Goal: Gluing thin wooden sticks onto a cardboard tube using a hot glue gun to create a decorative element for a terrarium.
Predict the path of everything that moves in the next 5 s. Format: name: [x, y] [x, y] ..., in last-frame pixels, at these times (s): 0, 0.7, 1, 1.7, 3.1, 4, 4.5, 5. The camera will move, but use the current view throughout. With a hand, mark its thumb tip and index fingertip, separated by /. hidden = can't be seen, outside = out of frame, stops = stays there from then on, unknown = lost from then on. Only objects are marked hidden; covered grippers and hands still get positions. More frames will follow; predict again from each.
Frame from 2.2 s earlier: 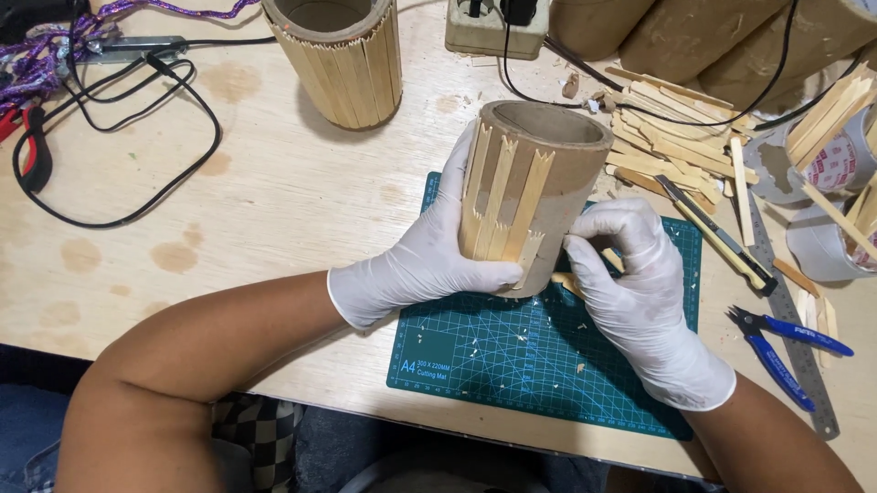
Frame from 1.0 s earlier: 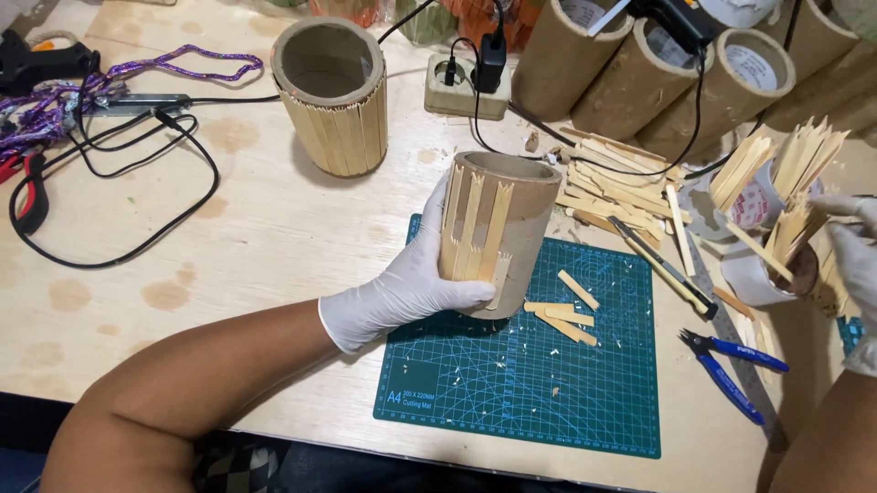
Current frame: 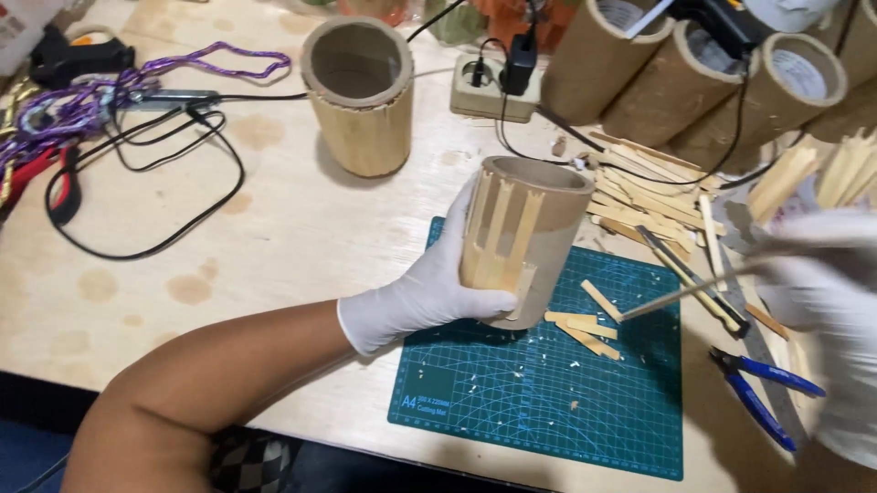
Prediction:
black hot glue gun with glue stick: [715, 19] outside outside [604, 337] stops
long wooden stick: [685, 290] [561, 308] stops
left hand: [518, 301]/[485, 170] [516, 305]/[482, 173] [519, 318]/[479, 177] [510, 298]/[475, 170] stops
right hand: [755, 251]/[759, 236] [715, 42]/outside [720, 35]/outside [635, 320]/[639, 331] [578, 366]/[589, 331] stops

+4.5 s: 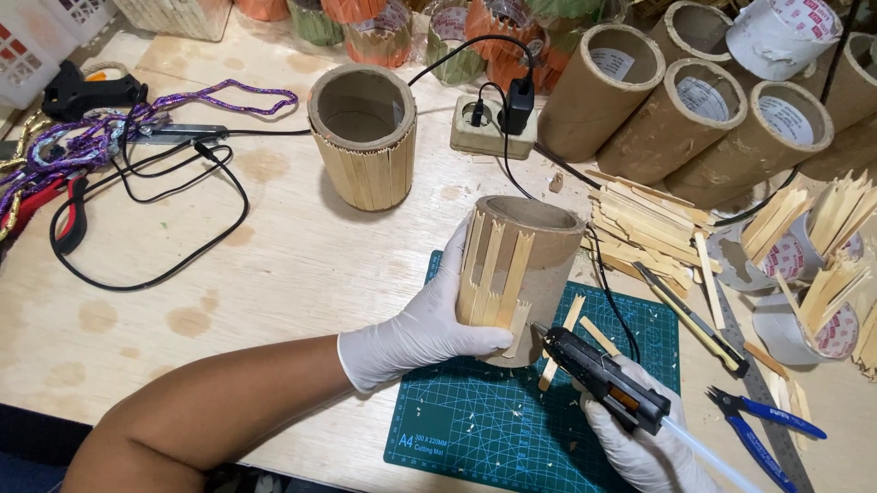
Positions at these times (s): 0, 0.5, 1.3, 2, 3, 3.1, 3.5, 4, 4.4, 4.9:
black hot glue gun with glue stick: [604, 378] [605, 383] [728, 60] [711, 120] stops
long wooden stick: [562, 342] [562, 342] [562, 342] [556, 351] [544, 307] [541, 305] [540, 296] [541, 298] [547, 293] [548, 294]
left hand: [511, 338]/[481, 212] [514, 344]/[480, 215] [522, 356]/[490, 221] [524, 347]/[482, 213] [512, 338]/[485, 213] [512, 337]/[483, 213] [514, 335]/[483, 213] [514, 340]/[483, 216] [514, 341]/[484, 215] [513, 348]/[480, 213]
right hand: [580, 402]/[588, 366] [582, 406]/[594, 368] [724, 92]/[744, 57] [582, 326]/[577, 318] [562, 275]/[556, 251] [555, 271]/[554, 242] [555, 265]/[560, 212] [541, 355]/[572, 309] [524, 354]/[553, 304] [525, 360]/[554, 302]

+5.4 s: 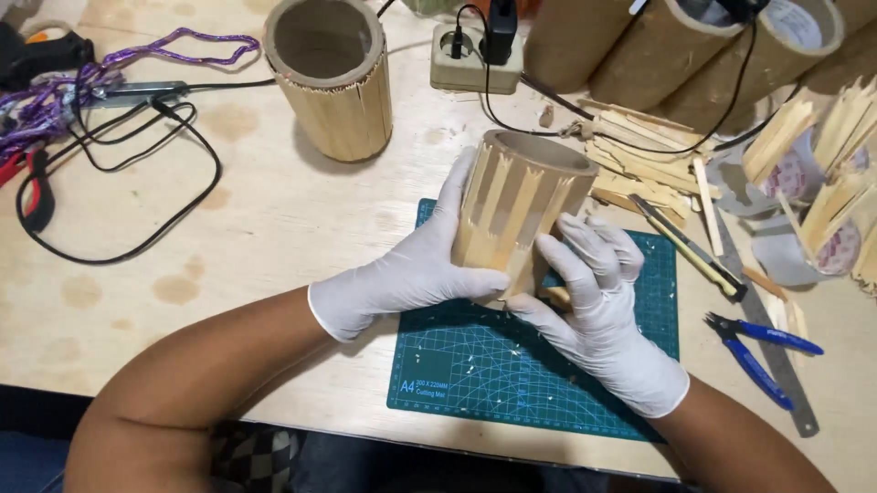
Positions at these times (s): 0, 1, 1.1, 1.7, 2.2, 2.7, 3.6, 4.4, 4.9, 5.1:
cardboard tube partly covered with sticks: [522, 216] [517, 215] [516, 214] [503, 214] [504, 216] [506, 211] stops
black hot glue gun with glue stick: [737, 7] [737, 7] [737, 7] [737, 7] outside [679, 276] [593, 298] [588, 306] [599, 313] [599, 304]
long wooden stick: [544, 230] [535, 230] [535, 227] [509, 223] [511, 225] [513, 222] [508, 215] [512, 209] [513, 224] [506, 216]
left hand: [510, 285]/[474, 144] [511, 291]/[467, 148] [515, 293]/[465, 146] [508, 280]/[464, 146] [494, 280]/[470, 152] [501, 279]/[469, 147] [495, 264]/[464, 146] [504, 261]/[457, 144] [499, 270]/[463, 148] [497, 265]/[464, 149]
right hand: [507, 302]/[546, 242] [514, 301]/[516, 258] [513, 296]/[515, 256] [596, 213]/[590, 174] outside [742, 281]/[665, 275] [570, 329]/[564, 295] [600, 349]/[536, 295] [590, 348]/[557, 324] [575, 330]/[576, 322]

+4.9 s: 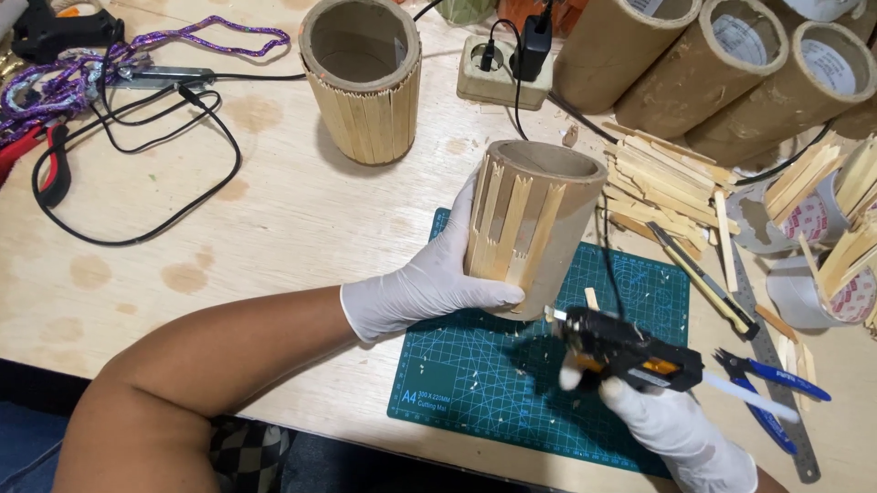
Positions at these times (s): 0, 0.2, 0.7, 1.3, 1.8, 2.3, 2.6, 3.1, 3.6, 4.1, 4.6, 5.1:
black hot glue gun with glue stick: [630, 351] [623, 337] stops
right hand: [605, 377]/[570, 347] [589, 354]/[589, 346] [588, 360]/[590, 346] [588, 362]/[591, 349] [584, 362]/[588, 347] [588, 358]/[587, 343] [586, 359]/[589, 348] [587, 356]/[590, 331] [587, 359]/[590, 346] [585, 357]/[589, 341] [585, 361]/[588, 355] [582, 360]/[587, 354]

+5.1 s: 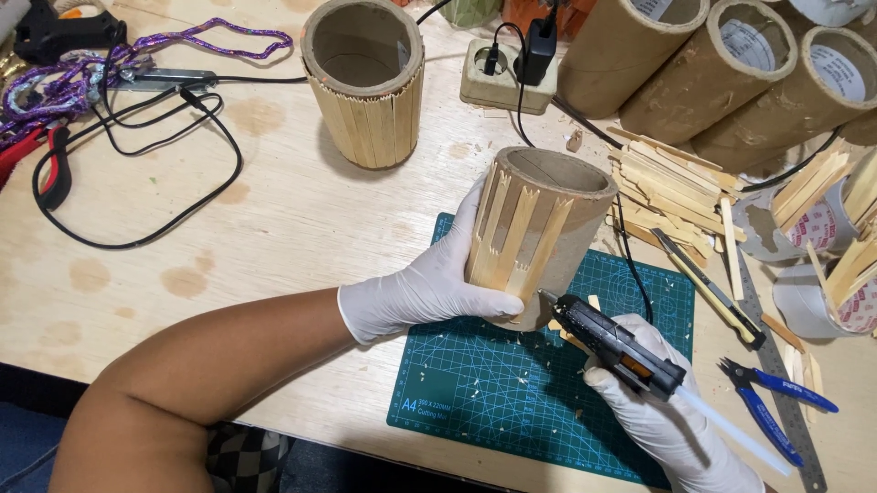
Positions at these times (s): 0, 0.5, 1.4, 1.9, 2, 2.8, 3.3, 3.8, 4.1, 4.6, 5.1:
black hot glue gun with glue stick: [619, 346] [616, 349] [787, 32] [756, 13] [760, 11] stops
short wooden stick: [595, 304] [595, 304] [595, 304] [595, 304] [595, 304] [595, 304] [595, 304] [596, 318] [605, 285] [550, 305] [537, 295]
right hand: [583, 370]/[588, 363] [580, 378]/[601, 370] [771, 69]/[796, 53] [749, 53]/[791, 3] [746, 54]/[785, 3] [757, 184]/[740, 161] [601, 340]/[586, 289] [597, 352]/[582, 292] [632, 305]/[625, 284] [580, 319]/[576, 287] [565, 300]/[559, 268]

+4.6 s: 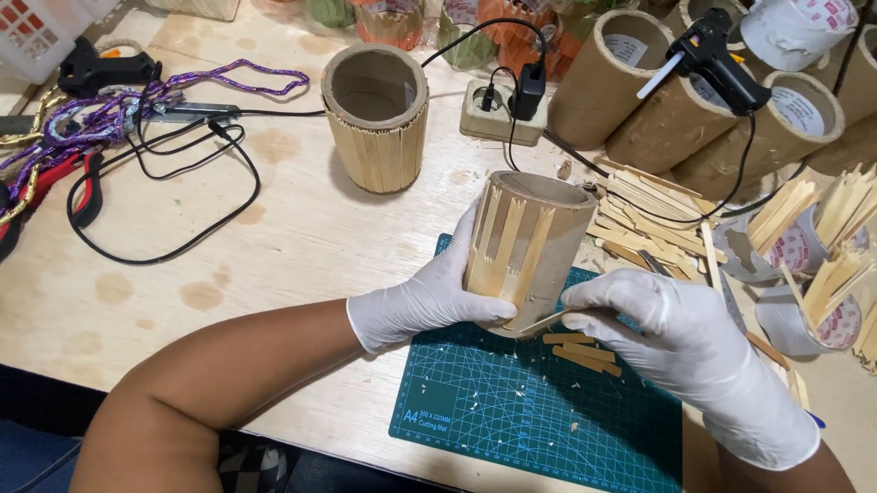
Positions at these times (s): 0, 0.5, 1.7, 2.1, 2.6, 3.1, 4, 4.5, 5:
short wooden stick: [544, 322] [529, 311] [528, 308] [528, 307] stops
right hand: [570, 330]/[565, 300] [556, 313]/[550, 282] [527, 332]/[553, 286] [526, 329]/[553, 288] [524, 327]/[553, 280] [524, 328]/[552, 278] [515, 333]/[551, 276] [518, 330]/[554, 274] [518, 330]/[546, 276]

